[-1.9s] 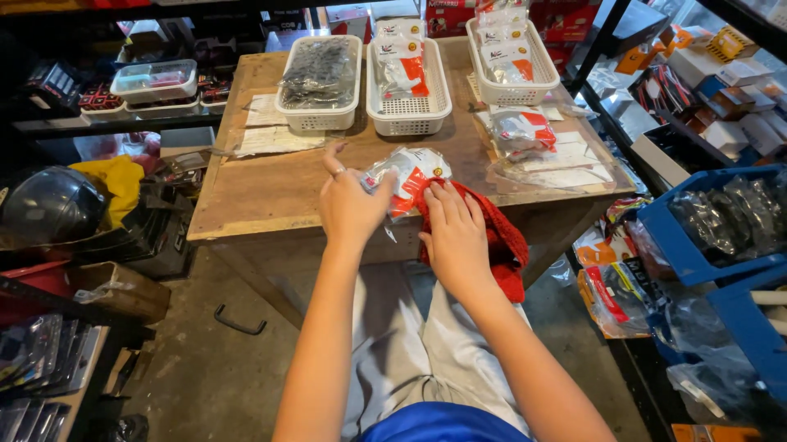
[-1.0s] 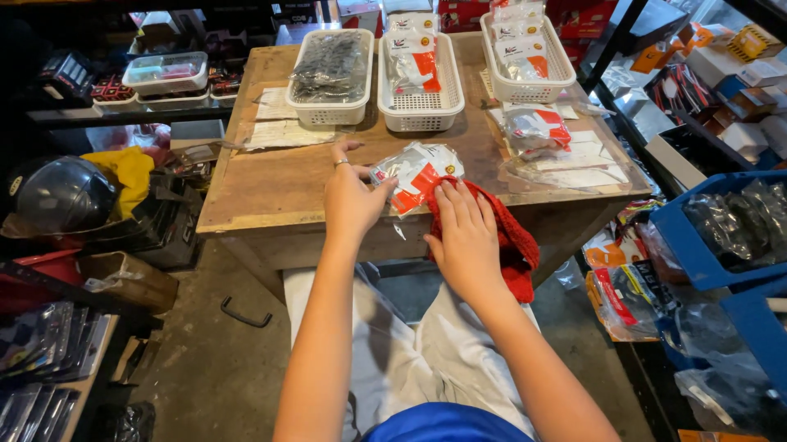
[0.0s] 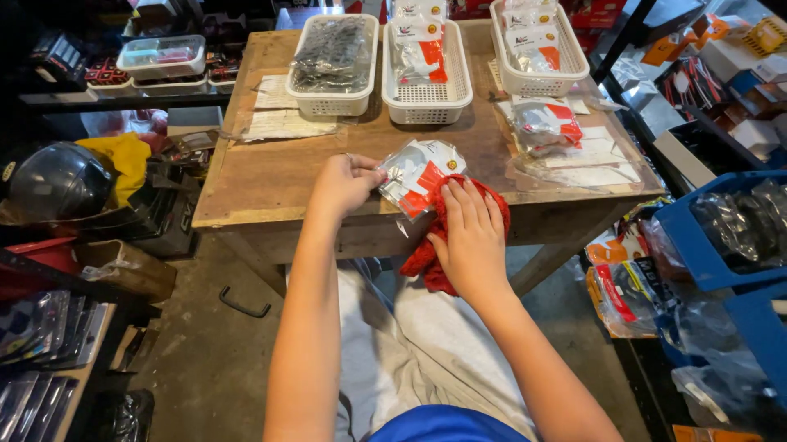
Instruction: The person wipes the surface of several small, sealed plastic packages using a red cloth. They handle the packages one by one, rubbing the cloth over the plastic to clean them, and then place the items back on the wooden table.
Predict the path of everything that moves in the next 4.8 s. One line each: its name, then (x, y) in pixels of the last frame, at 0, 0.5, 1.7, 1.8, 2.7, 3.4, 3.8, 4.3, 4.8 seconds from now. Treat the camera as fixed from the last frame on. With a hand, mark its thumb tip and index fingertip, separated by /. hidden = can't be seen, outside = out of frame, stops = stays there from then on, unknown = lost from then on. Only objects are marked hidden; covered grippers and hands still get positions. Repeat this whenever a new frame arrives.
red cloth: (457, 233) (458, 234) (458, 234) (458, 234) (458, 233) (457, 234) (458, 233) (454, 233) (512, 188)
left hand: (376, 176)/(377, 167) (377, 173)/(376, 171) (388, 178)/(380, 166) (387, 176)/(382, 168) (384, 172)/(378, 174) (388, 168)/(376, 168) (395, 181)/(387, 169) (394, 187)/(389, 168) (412, 178)/(405, 144)
right hand: (430, 239)/(443, 186) (430, 240)/(443, 186) (431, 238)/(444, 185) (430, 239)/(443, 186) (430, 238)/(443, 186) (429, 239)/(442, 186) (430, 238)/(443, 185) (439, 230)/(444, 182) (564, 138)/(569, 108)

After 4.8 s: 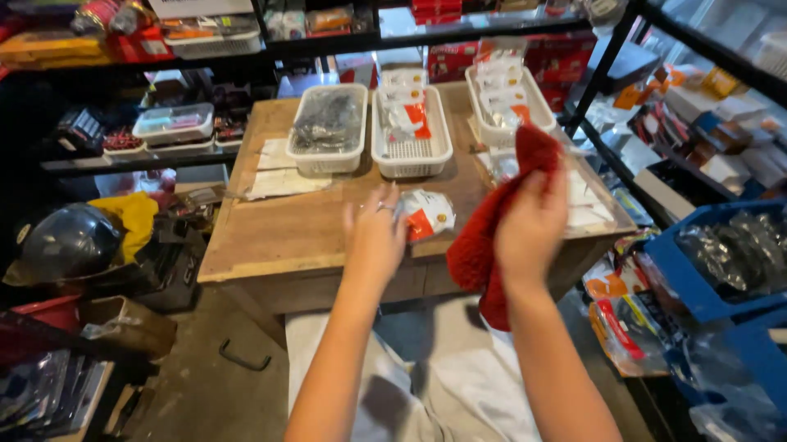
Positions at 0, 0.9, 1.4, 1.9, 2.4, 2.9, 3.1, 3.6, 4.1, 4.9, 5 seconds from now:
red cloth: (494, 223) (461, 263) (457, 261) (460, 283) (466, 282) (496, 263) (484, 253) (480, 262) (469, 270) stops
clear plastic package with white and orange card: (421, 214) (399, 207) (405, 211) (415, 214) (414, 217) (402, 217) (403, 214) (403, 206) (393, 214) stops
left hand: (404, 217)/(396, 187) (398, 225)/(378, 172) (404, 232)/(386, 178) (407, 230)/(386, 181) (406, 233)/(382, 181) (405, 233)/(384, 178) (397, 234)/(381, 196) (400, 236)/(377, 172) (390, 239)/(380, 180) (391, 236)/(367, 172) (397, 236)/(366, 171)
right hand: (537, 177)/(539, 151) (406, 208)/(424, 175) (424, 204)/(432, 183) (448, 255)/(451, 214) (478, 238)/(470, 209) (413, 207)/(409, 188) (385, 229)/(396, 191) (396, 215)/(420, 182) (399, 234)/(402, 191) (398, 218)/(399, 178) (399, 238)/(392, 198)

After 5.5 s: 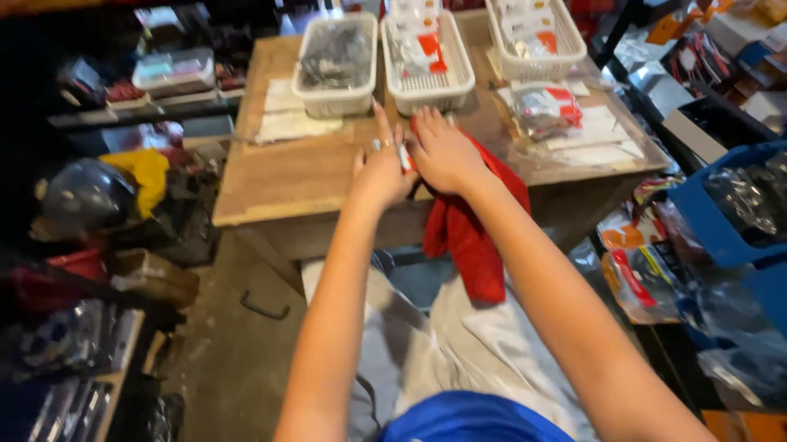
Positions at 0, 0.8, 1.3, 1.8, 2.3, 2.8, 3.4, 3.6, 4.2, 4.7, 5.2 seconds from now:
red cloth: (472, 221) (472, 220) (476, 227) (472, 228) (463, 222) (471, 227) (474, 219) (474, 221) (475, 233) (469, 235) (477, 240)
clear plastic package with white and orange card: (406, 157) (413, 145) (419, 144) (413, 145) (407, 153) (414, 145) (401, 152) (402, 151) (426, 175) (434, 158) (433, 160)
left hand: (411, 171)/(374, 107) (423, 168)/(410, 127) (409, 188)/(414, 138) (413, 186)/(417, 138) (414, 178)/(413, 141) (408, 185)/(406, 136) (408, 186)/(410, 141) (405, 188)/(410, 139) (434, 204)/(434, 167) (433, 170)/(428, 134) (436, 157)/(408, 104)
right hand: (411, 144)/(418, 115) (427, 146)/(443, 112) (416, 184)/(429, 137) (414, 184)/(427, 135) (419, 162)/(426, 121) (415, 177)/(428, 134) (405, 181)/(419, 131) (402, 176)/(416, 129) (440, 189)/(447, 142) (438, 169)/(456, 139) (454, 199)/(472, 149)

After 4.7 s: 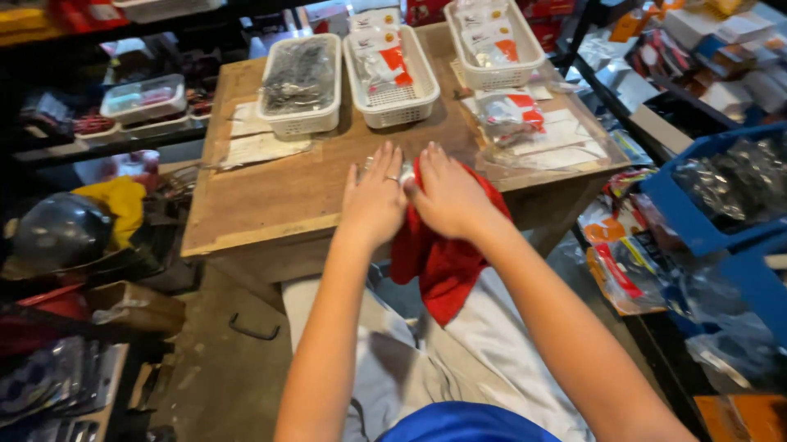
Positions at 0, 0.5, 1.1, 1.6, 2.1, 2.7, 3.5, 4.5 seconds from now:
red cloth: (445, 248) (453, 253) (457, 243) (459, 210) (451, 229) (450, 239) (462, 239) (470, 249)
clear plastic package with white and orange card: (403, 174) (403, 176) (402, 170) (402, 169) (392, 160) (398, 177) (397, 177) (396, 202)
left hand: (403, 186)/(396, 151) (406, 173)/(372, 123) (417, 200)/(390, 151) (419, 202)/(374, 133) (396, 217)/(364, 135) (409, 208)/(362, 143) (425, 202)/(370, 154) (391, 235)/(392, 199)
right hand: (408, 185)/(424, 153) (426, 214)/(441, 163) (427, 178)/(437, 141) (477, 113)/(477, 85) (380, 180)/(385, 157) (424, 177)/(411, 155) (433, 235)/(436, 174) (424, 244)/(444, 183)

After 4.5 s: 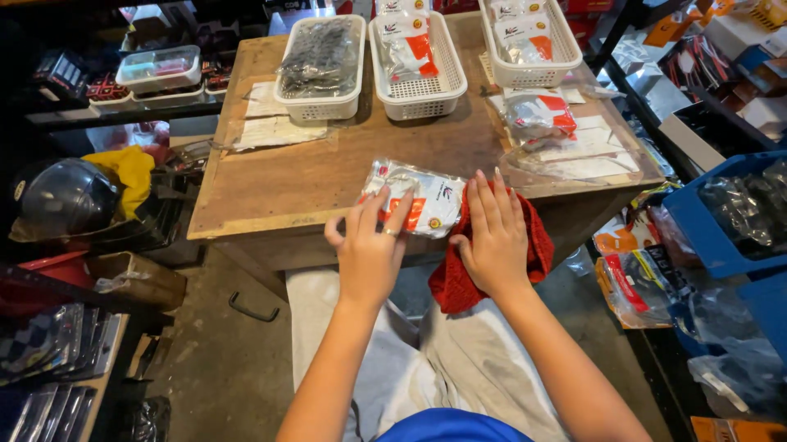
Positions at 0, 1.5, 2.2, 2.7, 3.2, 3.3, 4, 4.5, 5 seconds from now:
red cloth: (489, 253) (481, 254) (478, 257) (480, 259) (482, 262) (490, 247) (489, 232) (478, 230) (477, 234)
clear plastic package with white and orange card: (416, 198) (413, 170) (421, 173) (421, 176) (432, 176) (440, 179) (432, 176) (428, 177) (441, 181)
left hand: (407, 232)/(413, 195) (406, 152)/(388, 140) (415, 168)/(379, 117) (425, 193)/(423, 162) (433, 179)/(437, 168) (431, 187)/(436, 162) (441, 191)/(438, 164) (440, 198)/(437, 158) (438, 192)/(434, 159)
right hand: (442, 244)/(468, 182) (491, 204)/(507, 170) (492, 208)/(508, 174) (489, 211)/(510, 174) (506, 193)/(504, 174) (524, 172)/(514, 158) (458, 180)/(456, 170) (444, 216)/(453, 175) (466, 247)/(463, 200)

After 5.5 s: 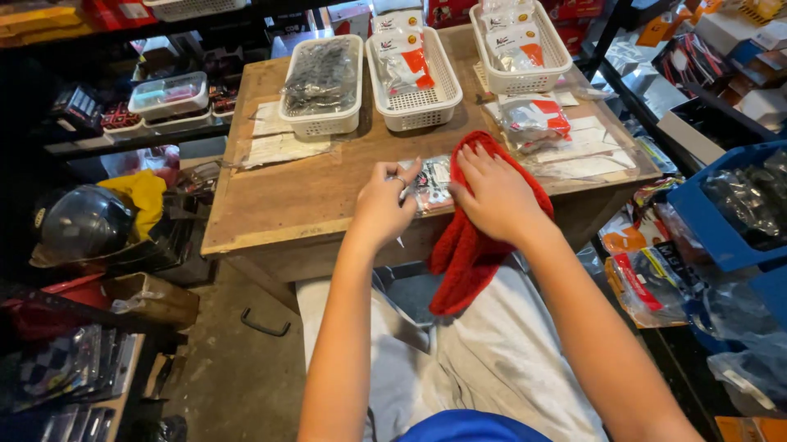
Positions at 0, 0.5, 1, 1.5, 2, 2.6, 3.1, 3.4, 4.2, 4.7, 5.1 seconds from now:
red cloth: (480, 228) (479, 231) (480, 229) (494, 192) (440, 235) (490, 212) (446, 220) (443, 214) (454, 219) (461, 223) (465, 231)
clear plastic package with white and orange card: (430, 185) (436, 187) (430, 186) (435, 185) (433, 185) (395, 198) (411, 193) (403, 190) (423, 178) (407, 164) (405, 171)
left hand: (412, 201)/(421, 166) (415, 202)/(427, 165) (389, 181)/(393, 164) (412, 220)/(404, 204) (389, 231)/(388, 213) (384, 234)/(390, 218) (399, 246)/(390, 220) (404, 245)/(394, 216) (398, 241)/(394, 217) (396, 245)/(391, 217) (393, 243)/(379, 222)
right hand: (453, 187)/(458, 156) (452, 203)/(462, 170) (470, 204)/(468, 174) (542, 148)/(507, 149) (389, 217)/(386, 194) (396, 166)/(394, 158) (469, 157)/(467, 170) (418, 139)/(416, 150) (372, 242)/(386, 188) (377, 218)/(372, 178) (408, 257)/(389, 202)

